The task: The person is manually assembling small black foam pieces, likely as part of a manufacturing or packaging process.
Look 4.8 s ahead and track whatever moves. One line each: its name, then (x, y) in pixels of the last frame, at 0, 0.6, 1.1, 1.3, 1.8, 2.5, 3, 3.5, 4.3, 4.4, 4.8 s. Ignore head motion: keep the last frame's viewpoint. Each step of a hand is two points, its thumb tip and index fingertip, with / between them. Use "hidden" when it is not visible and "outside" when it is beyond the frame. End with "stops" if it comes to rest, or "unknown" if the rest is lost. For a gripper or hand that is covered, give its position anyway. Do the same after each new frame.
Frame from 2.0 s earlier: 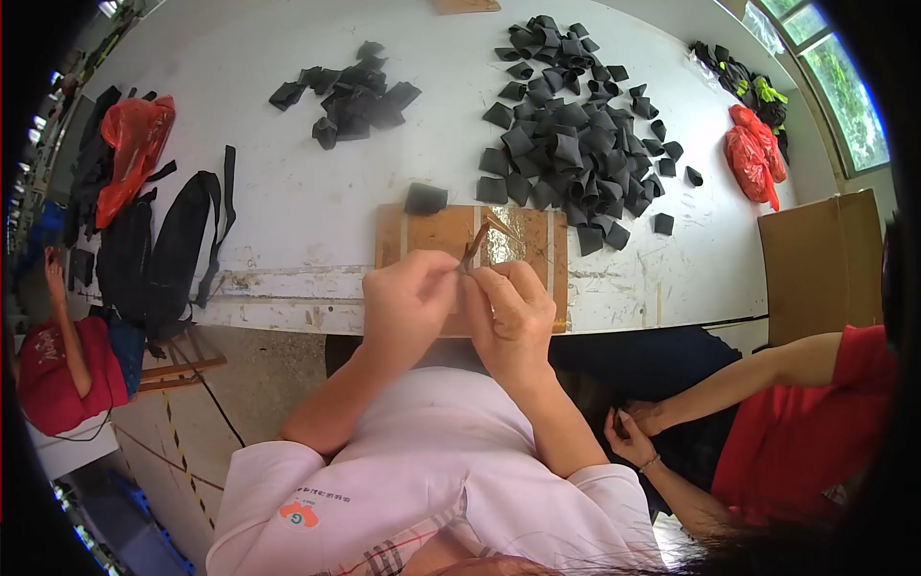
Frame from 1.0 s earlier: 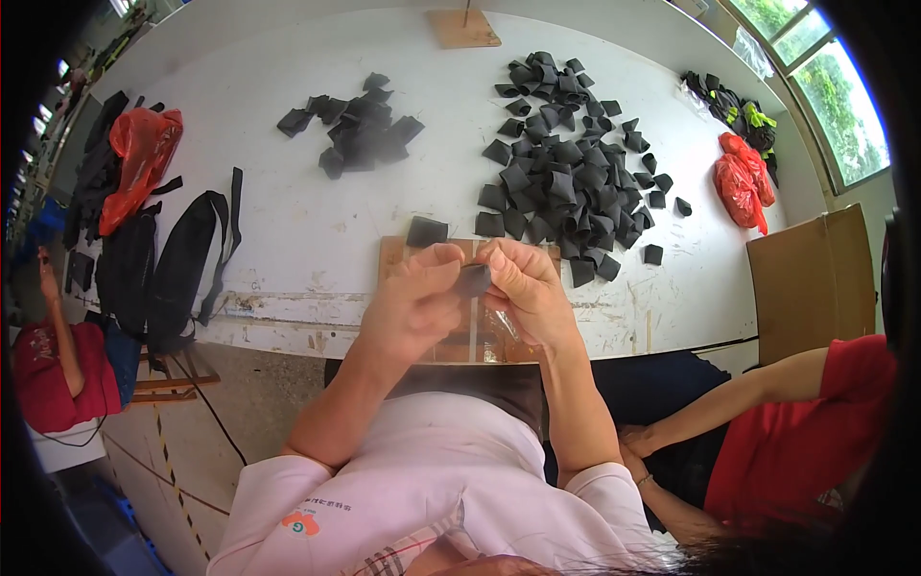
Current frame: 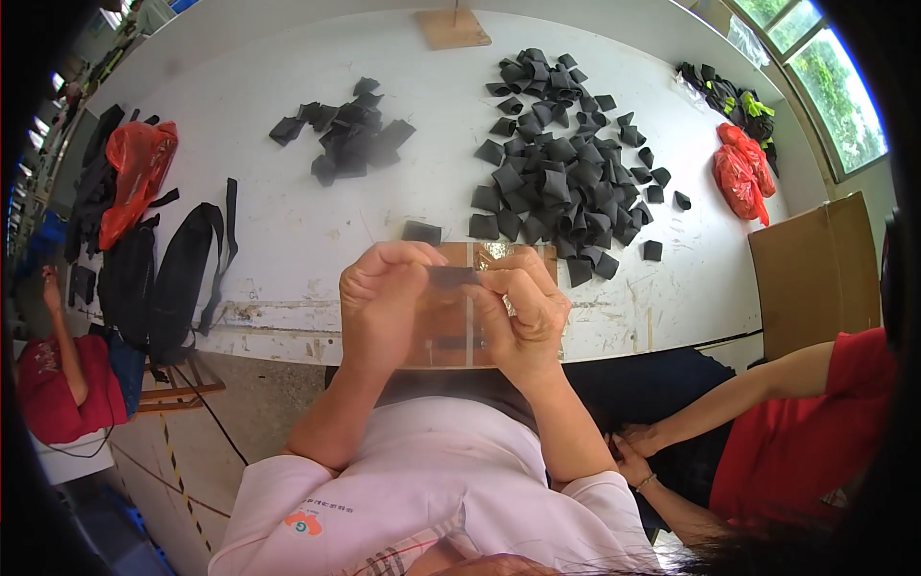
small black fabric piece: (452, 275) (579, 152) hidden hidden hidden hidden hidden hidden hidden hidden hidden
small black fabric piece: (422, 233) (422, 233) (422, 284) (437, 322) (438, 325) (444, 329) (430, 323) (466, 280) (470, 271) stops
left hand: (419, 272)/(428, 264) (424, 217)/(418, 201) (409, 272)/(405, 261) (426, 324)/(425, 310) (439, 311)/(437, 315) (451, 336)/(452, 319) (425, 304)/(438, 283) (452, 267)/(450, 233) (415, 257)/(422, 258) (422, 266)/(425, 267) (409, 254)/(417, 255)
right hand: (468, 288)/(482, 283) (575, 192)/(554, 201) (449, 328)/(458, 327) (435, 344)/(450, 333) (459, 343)/(470, 330) (475, 320)/(476, 314) (480, 281)/(478, 313) (484, 250)/(474, 263) (477, 291)/(477, 272) (478, 292)/(476, 279) (465, 291)/(474, 266)

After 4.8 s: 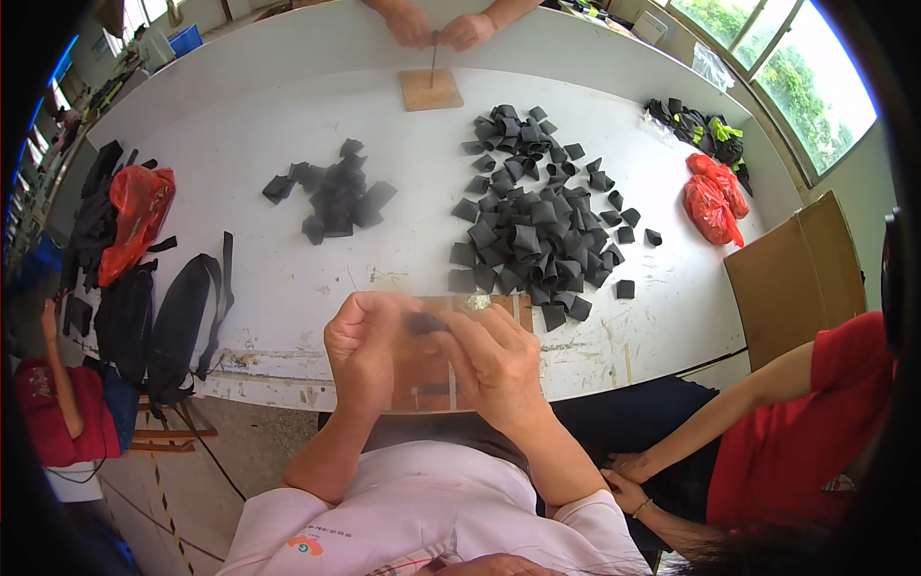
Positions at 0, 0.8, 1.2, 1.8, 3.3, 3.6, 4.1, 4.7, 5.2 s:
small black fabric piece: (423, 323) (440, 337) (439, 332) (464, 322) hidden hidden hidden hidden hidden
small black fabric piece: hidden hidden hidden hidden (302, 228) (334, 285) (443, 379) (441, 393) (439, 385)
left hand: (390, 309)/(397, 310) (430, 334)/(431, 325) (441, 339)/(441, 340) (418, 326)/(424, 327) (299, 231)/(285, 232) (333, 289)/(327, 278) (424, 387)/(404, 371) (430, 394)/(432, 393) (430, 393)/(427, 380)
right hand: (441, 340)/(448, 318) (438, 341)/(445, 323) (456, 337)/(455, 320) (475, 314)/(479, 318) (504, 335)/(504, 332) (504, 336)/(503, 333) (444, 389)/(452, 390) (442, 402)/(448, 385) (447, 385)/(445, 384)

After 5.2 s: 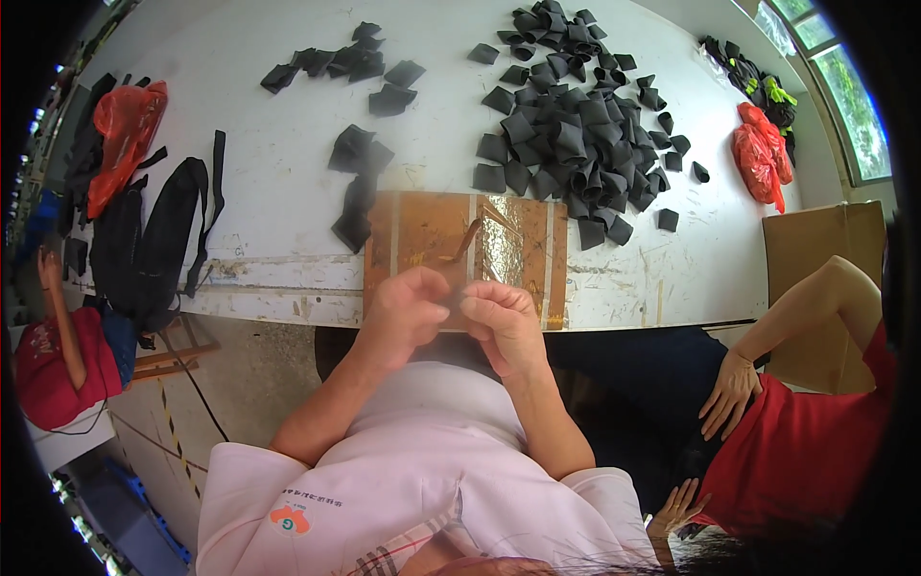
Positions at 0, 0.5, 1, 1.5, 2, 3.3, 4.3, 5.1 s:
small black fabric piece: (456, 301) (463, 250) (463, 244) (454, 223) (458, 224) (474, 232) (452, 223) (622, 113)
left hand: (445, 310)/(442, 294) (422, 239)/(455, 205) (436, 223)/(453, 199) (422, 212)/(425, 184) (425, 224)/(435, 204) (441, 225)/(457, 208) (413, 201)/(433, 196) (344, 131)/(332, 133)
right hand: (466, 301)/(463, 299) (497, 208)/(493, 250) (482, 207)/(479, 239) (455, 255)/(486, 220) (481, 244)/(495, 242) (470, 245)/(480, 230) (469, 242)/(482, 231) (634, 157)/(625, 165)

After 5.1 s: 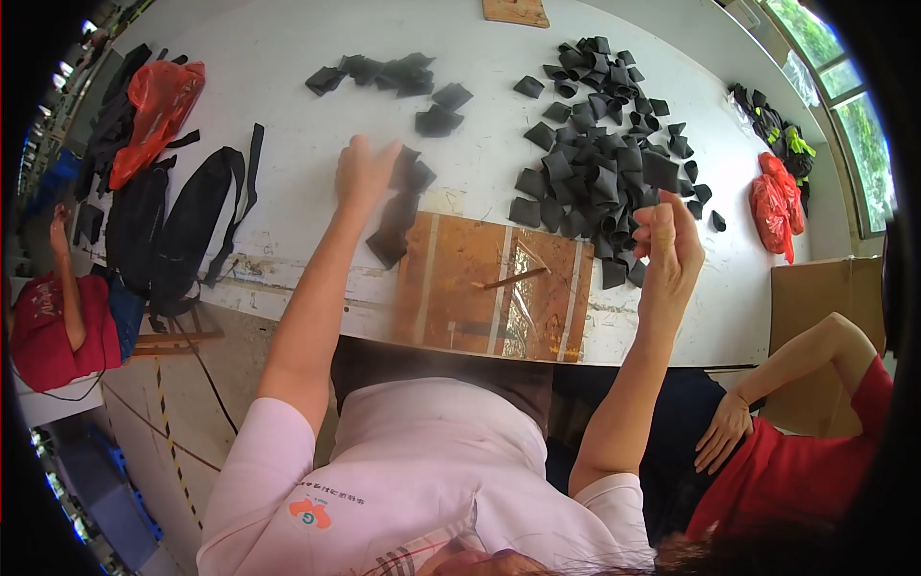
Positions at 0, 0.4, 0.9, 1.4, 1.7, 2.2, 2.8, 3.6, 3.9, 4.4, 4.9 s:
small black fabric piece: hidden (397, 205) (486, 308) (487, 311) (489, 320) (496, 324) (513, 279) (534, 279) (509, 274) (505, 277) (519, 273)
left hand: (386, 146)/(374, 146) (393, 192)/(395, 187) (463, 289)/(460, 284) (479, 309)/(474, 310) (475, 320)/(476, 318) (489, 321)/(491, 303) (487, 266)/(521, 227) (512, 278)/(529, 235) (476, 254)/(491, 250) (508, 281)/(524, 259) (506, 276)/(524, 266)
right hand: (665, 215)/(655, 219) (478, 337)/(482, 329) (481, 318)/(491, 320) (487, 339)/(506, 323) (489, 339)/(501, 326) (510, 322)/(507, 317) (554, 245)/(544, 279) (536, 286)/(549, 258) (505, 306)/(533, 268) (523, 291)/(536, 276) (520, 282)/(535, 273)

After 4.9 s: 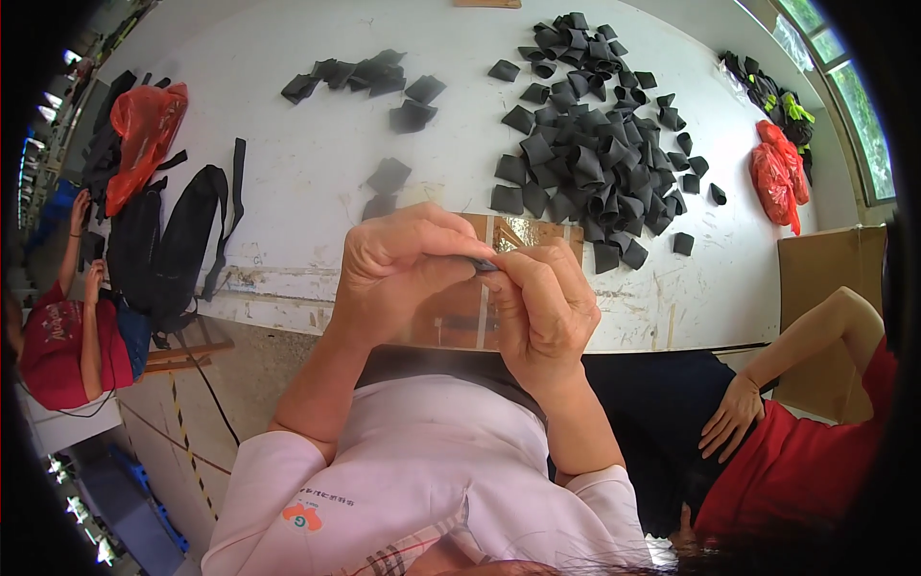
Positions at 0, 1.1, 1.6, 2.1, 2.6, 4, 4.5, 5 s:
small black fabric piece: (479, 264) (499, 292) (490, 300) hidden hidden hidden hidden hidden
small black fabric piece: (389, 176) (389, 176) (389, 176) (389, 176) (425, 264) (479, 304) (472, 316) (473, 286)
left hand: (467, 268)/(482, 256) (488, 320)/(478, 305) (467, 311)/(470, 304) (370, 162)/(356, 154) (420, 261)/(414, 244) (473, 311)/(471, 312) (457, 317)/(462, 297) (438, 252)/(458, 239)
right hand: (482, 273)/(496, 262) (516, 311)/(503, 328) (496, 326)/(504, 312) (631, 220)/(634, 220) (451, 312)/(457, 309) (475, 325)/(487, 315) (492, 310)/(492, 306) (510, 241)/(496, 268)

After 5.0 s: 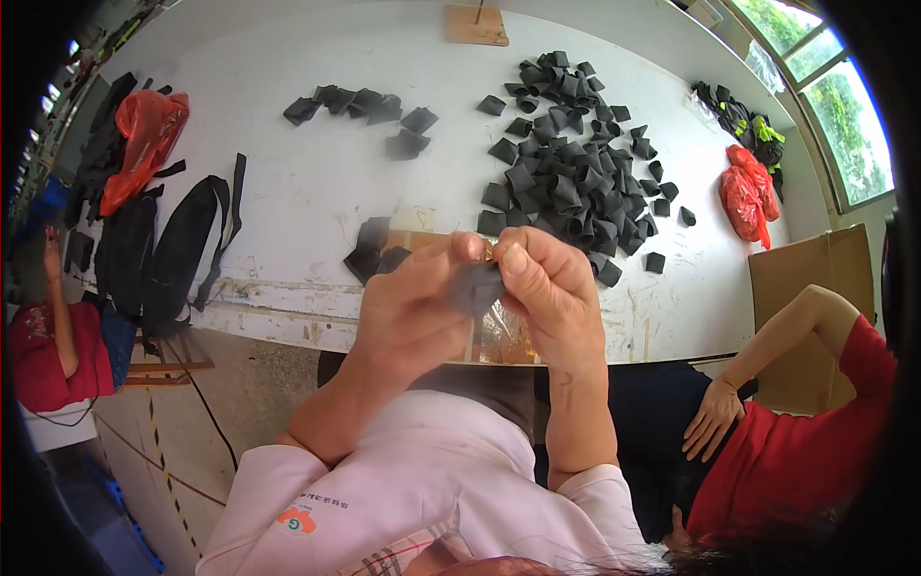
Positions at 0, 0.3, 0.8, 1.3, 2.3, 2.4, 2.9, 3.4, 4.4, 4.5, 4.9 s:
small black fabric piece: (476, 287) (467, 272) (489, 272) (465, 258) (510, 287) (529, 302) (504, 322) (500, 329) hidden hidden hidden
small black fabric piece: (394, 259) (394, 259) (394, 259) (394, 259) (394, 259) (394, 259) (394, 259) (394, 259) (394, 259) (436, 272) (399, 266)
small black fabric piece: (363, 264) (363, 264) (363, 264) (363, 264) (363, 264) (363, 264) (363, 264) (363, 264) (394, 264) (397, 265) (490, 355)
small black fabric piece: (374, 233) (374, 233) (374, 233) (374, 233) (374, 233) (374, 233) (374, 233) (374, 233) (400, 215) (394, 223) (367, 263)
left hand: (444, 260)/(462, 248) (448, 261)/(456, 247) (486, 284)/(502, 253) (419, 238)/(433, 237) (459, 307)/(450, 252) (482, 329)/(475, 289) (479, 322)/(471, 319) (474, 334)/(475, 333) (379, 237)/(380, 232) (403, 290)/(411, 280) (453, 335)/(452, 324)
right hand: (507, 249)/(494, 274) (494, 246)/(479, 276) (497, 276)/(506, 254) (482, 277)/(496, 263) (515, 302)/(522, 286) (522, 314)/(510, 313) (508, 354)/(513, 355) (500, 347)/(509, 336) (492, 336)/(490, 337) (482, 339)/(474, 342) (498, 327)/(492, 320)

